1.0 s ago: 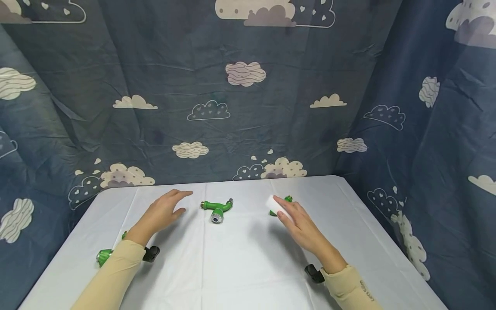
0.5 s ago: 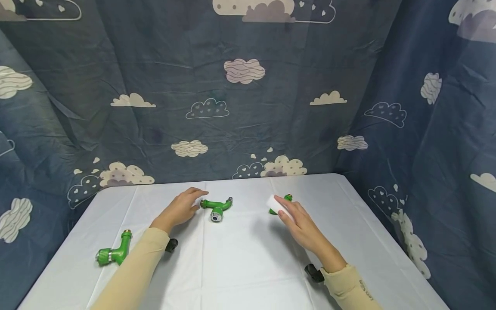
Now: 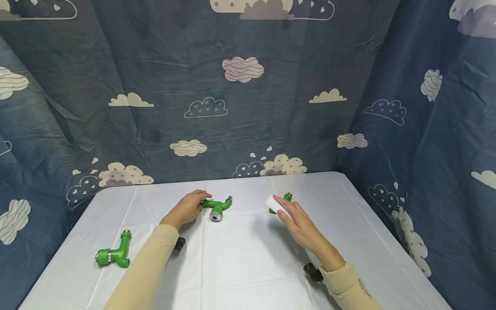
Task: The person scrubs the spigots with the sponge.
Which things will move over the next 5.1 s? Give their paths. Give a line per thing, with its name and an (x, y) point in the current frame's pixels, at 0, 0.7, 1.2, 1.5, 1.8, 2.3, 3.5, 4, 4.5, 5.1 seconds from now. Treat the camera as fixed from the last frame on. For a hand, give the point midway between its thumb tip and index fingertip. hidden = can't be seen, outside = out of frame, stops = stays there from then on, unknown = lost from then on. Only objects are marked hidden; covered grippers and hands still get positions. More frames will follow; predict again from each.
white rectangular sponge: (274, 205) (273, 205) (273, 205) (272, 206) (271, 207) (264, 210) (242, 230) (252, 228) (245, 221) (237, 225)
green spigot with chrome nozzle: (217, 207) (219, 208) (222, 209) (224, 206) (224, 206) (225, 217) (232, 249) (232, 242) (237, 241) (241, 250)
left hand: (215, 201) (217, 208) (219, 210) (221, 209) (220, 210) (220, 218) (226, 224) (223, 223) (229, 224) (232, 223)
right hand: (283, 204) (282, 205) (282, 205) (282, 206) (280, 206) (271, 210) (247, 231) (258, 230) (251, 221) (243, 227)

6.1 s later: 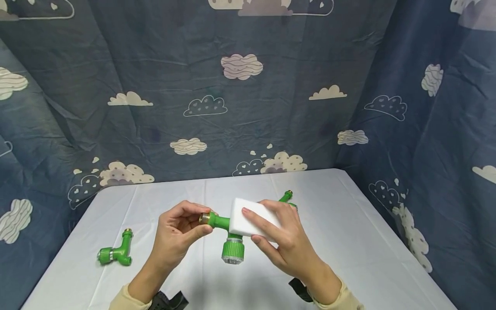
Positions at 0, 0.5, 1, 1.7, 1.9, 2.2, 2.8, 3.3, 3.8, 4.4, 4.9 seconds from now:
white rectangular sponge: (250, 219) (256, 216) (245, 229) (239, 237) (241, 228) (247, 211) (246, 196) (247, 183) (238, 183) (230, 194) (240, 181)
green spigot with chrome nozzle: (232, 233) (236, 241) (241, 254) (218, 217) (232, 250) (236, 232) (227, 203) (238, 203) (229, 199) (224, 213) (219, 193)
left hand: (219, 219) (221, 228) (227, 231) (222, 216) (221, 217) (222, 223) (213, 206) (236, 211) (238, 212) (233, 213) (225, 207)
right hand: (256, 224) (262, 217) (252, 233) (244, 242) (246, 232) (251, 213) (256, 197) (256, 183) (244, 186) (237, 199) (244, 185)

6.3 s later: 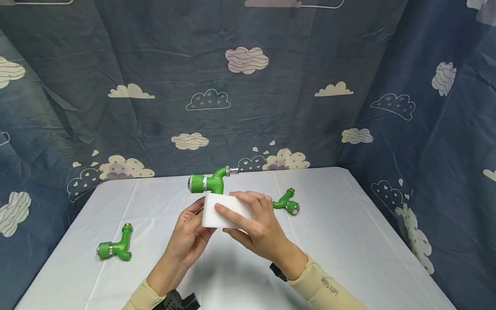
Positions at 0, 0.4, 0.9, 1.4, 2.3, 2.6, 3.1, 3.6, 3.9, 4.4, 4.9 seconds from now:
white rectangular sponge: (224, 211) (229, 195) (227, 198) (232, 192) (235, 175) (228, 188) (232, 183) (234, 182) (233, 186) (227, 196) (217, 210)
green spigot with chrome nozzle: (215, 183) (207, 190) (208, 190) (211, 191) (221, 192) (206, 184) (209, 188) (214, 193) (213, 193) (208, 188) (200, 182)
left hand: (221, 200) (228, 209) (228, 208) (228, 206) (233, 207) (223, 198) (225, 202) (229, 206) (229, 205) (228, 200) (217, 195)
right hand: (229, 217) (234, 203) (231, 206) (236, 199) (242, 176) (236, 183) (240, 184) (241, 185) (239, 188) (235, 194) (225, 211)

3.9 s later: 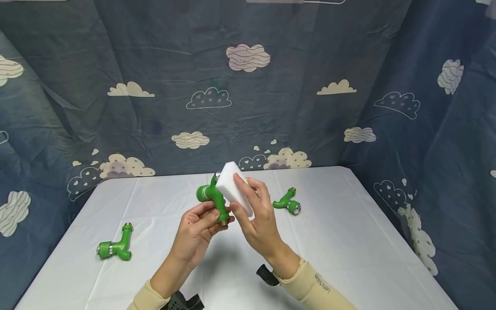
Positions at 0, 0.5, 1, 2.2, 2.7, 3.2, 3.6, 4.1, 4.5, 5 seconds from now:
white rectangular sponge: (233, 187) (228, 197) (217, 211) (243, 196) (249, 201) (248, 211) (253, 212) (260, 210) (267, 209) (273, 208)
green spigot with chrome nozzle: (213, 194) (210, 189) (200, 183) (241, 214) (231, 205) (181, 183) (154, 188) (151, 205) (153, 208) (156, 208)
left hand: (229, 206) (229, 201) (217, 195) (238, 221) (225, 210) (186, 194) (161, 198) (157, 211) (159, 213) (165, 215)
right hand: (240, 188) (236, 194) (225, 212) (249, 193) (253, 198) (257, 206) (261, 206) (269, 204) (275, 203) (282, 201)

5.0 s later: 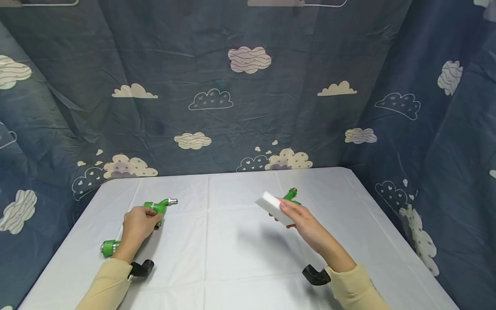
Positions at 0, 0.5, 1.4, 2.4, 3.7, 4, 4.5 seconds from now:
white rectangular sponge: (274, 208) (277, 207) (296, 200) (320, 198) (341, 203) stops
left hand: (168, 215) (169, 213) (199, 195) (261, 196) (292, 204) stops
right hand: (283, 201) (285, 201) (305, 195) (330, 192) (349, 197) stops

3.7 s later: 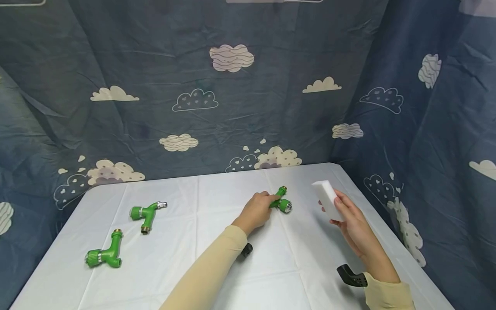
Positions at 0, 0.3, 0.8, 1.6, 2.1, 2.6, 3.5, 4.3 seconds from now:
white rectangular sponge: (328, 200) (330, 200) (329, 199) (319, 198) (299, 193) (263, 198) (234, 207) (245, 189)
green spigot with short green spout: (280, 201) (281, 201) (281, 202) (270, 200) (258, 206) (241, 212) (208, 227) (202, 220)
left hand: (281, 202) (283, 202) (283, 202) (274, 201) (263, 206) (248, 210) (228, 216) (218, 214)
right hand: (336, 193) (337, 193) (337, 193) (326, 191) (306, 191) (269, 203) (240, 212) (249, 194)

